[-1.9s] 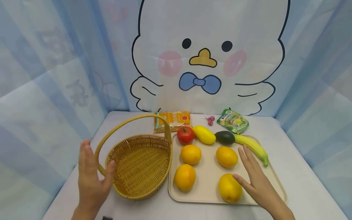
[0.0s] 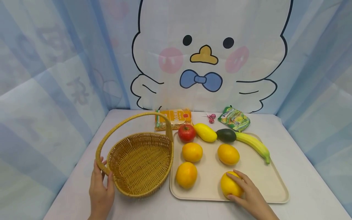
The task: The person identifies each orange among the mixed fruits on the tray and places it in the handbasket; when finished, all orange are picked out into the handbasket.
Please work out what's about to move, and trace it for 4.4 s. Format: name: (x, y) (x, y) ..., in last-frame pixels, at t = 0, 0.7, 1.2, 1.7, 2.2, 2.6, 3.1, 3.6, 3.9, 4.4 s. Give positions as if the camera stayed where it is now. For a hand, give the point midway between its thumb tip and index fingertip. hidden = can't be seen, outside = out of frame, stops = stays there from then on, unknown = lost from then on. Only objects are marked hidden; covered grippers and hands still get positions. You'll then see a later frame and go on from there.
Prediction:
yellowish orange: (232, 185) (228, 174) (219, 164) (203, 154) (186, 145) (173, 141) (149, 141) (132, 141) (129, 142) (125, 144)
right hand: (226, 183) (223, 174) (215, 163) (201, 154) (185, 145) (172, 140) (148, 140) (130, 139) (127, 140) (124, 142)

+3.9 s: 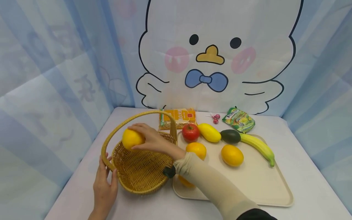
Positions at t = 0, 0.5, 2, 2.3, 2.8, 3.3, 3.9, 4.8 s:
yellowish orange: (134, 139) (130, 141) (130, 151) (130, 153) stops
right hand: (132, 138) (128, 139) (127, 150) (128, 152) (129, 153) (128, 149) (128, 146) (129, 145)

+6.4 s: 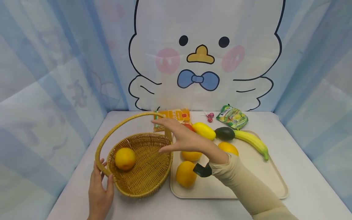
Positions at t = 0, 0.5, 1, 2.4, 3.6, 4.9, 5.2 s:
right hand: (156, 136) (172, 129) (185, 128) (194, 143) (189, 156) (186, 168) (185, 170)

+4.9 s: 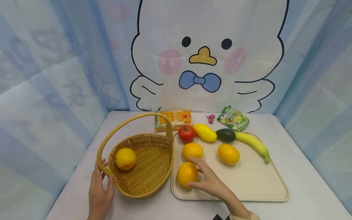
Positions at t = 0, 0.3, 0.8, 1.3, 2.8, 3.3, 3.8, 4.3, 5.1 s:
deep-colored orange: (188, 175) (188, 175) (188, 175) (188, 175) (189, 174) (190, 171) (190, 168) (190, 166) (189, 158)
right hand: (187, 169) (186, 171) (186, 172) (186, 173) (187, 171) (189, 168) (189, 166) (189, 163) (188, 156)

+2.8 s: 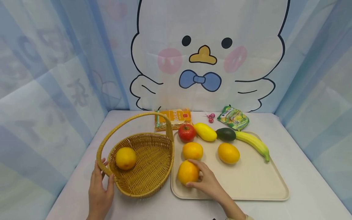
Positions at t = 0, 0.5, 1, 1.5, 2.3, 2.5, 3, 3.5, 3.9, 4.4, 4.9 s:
deep-colored orange: (189, 173) (189, 170) (190, 168) (190, 165) (188, 158) (187, 156) (185, 153) (180, 150) (177, 149) (172, 148) (167, 148)
right hand: (187, 170) (189, 168) (189, 165) (189, 163) (188, 155) (187, 154) (184, 151) (179, 149) (176, 147) (172, 147) (167, 147)

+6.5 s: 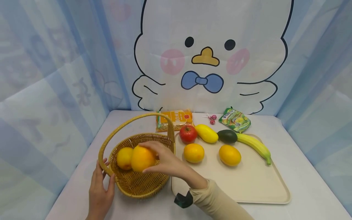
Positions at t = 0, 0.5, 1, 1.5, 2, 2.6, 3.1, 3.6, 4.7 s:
deep-colored orange: (143, 159) (138, 163) (135, 174) (134, 181) (136, 182) (136, 183) (136, 182) (137, 182) (142, 180)
right hand: (142, 157) (136, 161) (133, 173) (132, 179) (134, 181) (134, 181) (135, 181) (134, 180) (135, 176)

